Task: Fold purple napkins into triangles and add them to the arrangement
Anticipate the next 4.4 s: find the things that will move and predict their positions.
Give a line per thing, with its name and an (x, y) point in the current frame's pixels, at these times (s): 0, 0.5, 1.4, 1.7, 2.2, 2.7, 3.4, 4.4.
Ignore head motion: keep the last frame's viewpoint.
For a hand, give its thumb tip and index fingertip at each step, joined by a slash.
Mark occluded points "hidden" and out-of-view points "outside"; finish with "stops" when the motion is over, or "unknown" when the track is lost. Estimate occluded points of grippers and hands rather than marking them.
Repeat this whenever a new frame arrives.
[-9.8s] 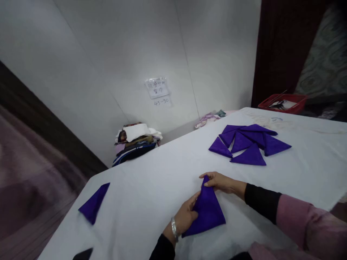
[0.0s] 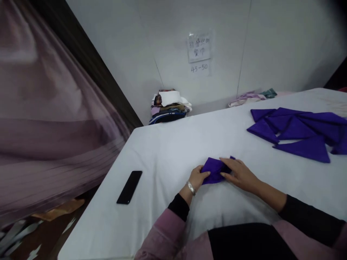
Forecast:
purple napkin: (215, 170) (213, 172) (217, 168) (217, 169) (207, 167) (206, 166) (208, 166) (230, 148)
left hand: (211, 171)/(209, 167) (209, 179)/(204, 170) (201, 179)/(202, 175) (199, 174)/(202, 174) (184, 163)/(184, 161) (185, 173)/(184, 167) (192, 174)/(188, 167) (204, 181)/(205, 176)
right hand: (223, 172)/(218, 159) (218, 167)/(214, 163) (225, 172)/(219, 171) (230, 172)/(221, 171) (212, 137)/(208, 136) (219, 190)/(212, 184) (226, 184)/(220, 179) (249, 141)/(245, 138)

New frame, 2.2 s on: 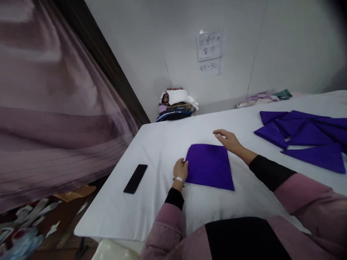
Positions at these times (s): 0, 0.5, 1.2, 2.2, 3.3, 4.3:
purple napkin: (209, 166) (208, 166) (210, 166) (234, 150) (213, 164) (210, 163)
left hand: (187, 161)/(186, 159) (187, 171)/(187, 165) (194, 172)/(190, 165) (205, 179)/(207, 175) (209, 164)/(213, 162) (197, 163)/(197, 160)
right hand: (216, 138)/(212, 136) (219, 190)/(213, 183) (227, 185)/(221, 179) (254, 144)/(251, 141) (224, 164)/(219, 158) (227, 161)/(224, 161)

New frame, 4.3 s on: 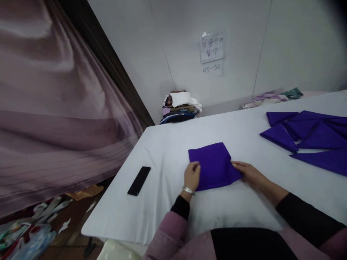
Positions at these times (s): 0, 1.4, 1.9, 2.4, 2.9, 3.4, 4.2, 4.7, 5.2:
purple napkin: (213, 167) (213, 177) (226, 182) (229, 182) (219, 179) (218, 180) (215, 161) (218, 162) (218, 162)
left hand: (199, 166)/(200, 163) (162, 193)/(161, 196) (169, 190)/(168, 187) (176, 164)/(177, 162) (173, 161)/(175, 161) (175, 163)/(173, 161) (177, 149)/(174, 146) (210, 171)/(203, 161) (195, 170)/(187, 162)
right hand: (231, 165)/(228, 165) (255, 192)/(255, 191) unknown

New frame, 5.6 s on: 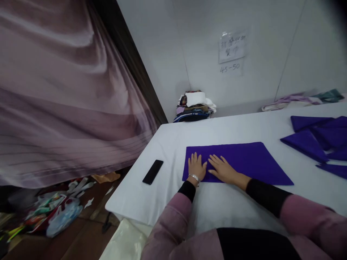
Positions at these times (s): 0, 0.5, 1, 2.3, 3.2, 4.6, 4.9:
purple napkin: (233, 162) (233, 162) (233, 162) (238, 162) (251, 161) (240, 171) (243, 171)
right hand: (209, 171)/(207, 160) (248, 148)/(250, 142) (228, 160)/(228, 150) (233, 168)/(228, 160) (275, 170)/(272, 157) (230, 194)/(221, 187) (236, 176)/(232, 172)

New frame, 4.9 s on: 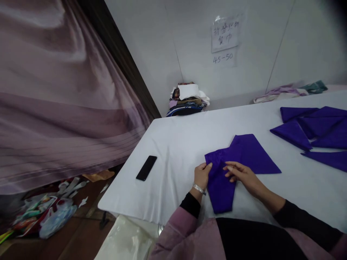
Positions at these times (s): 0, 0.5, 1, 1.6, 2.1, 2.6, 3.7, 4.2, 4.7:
purple napkin: (234, 162) (238, 162) (236, 161) (230, 147) (247, 108) (229, 164) (224, 161) (230, 166) (230, 168)
left hand: (213, 163)/(214, 166) (228, 172)/(224, 177) (211, 157)/(208, 166) (178, 125)/(179, 125) (162, 98)/(163, 99) (169, 150)/(168, 150) (234, 209)/(241, 201) (221, 206)/(220, 207) (198, 185)/(198, 184)
right hand: (228, 168)/(224, 164) (226, 170)/(225, 170) (236, 163)/(235, 172) (279, 123)/(273, 128) unknown

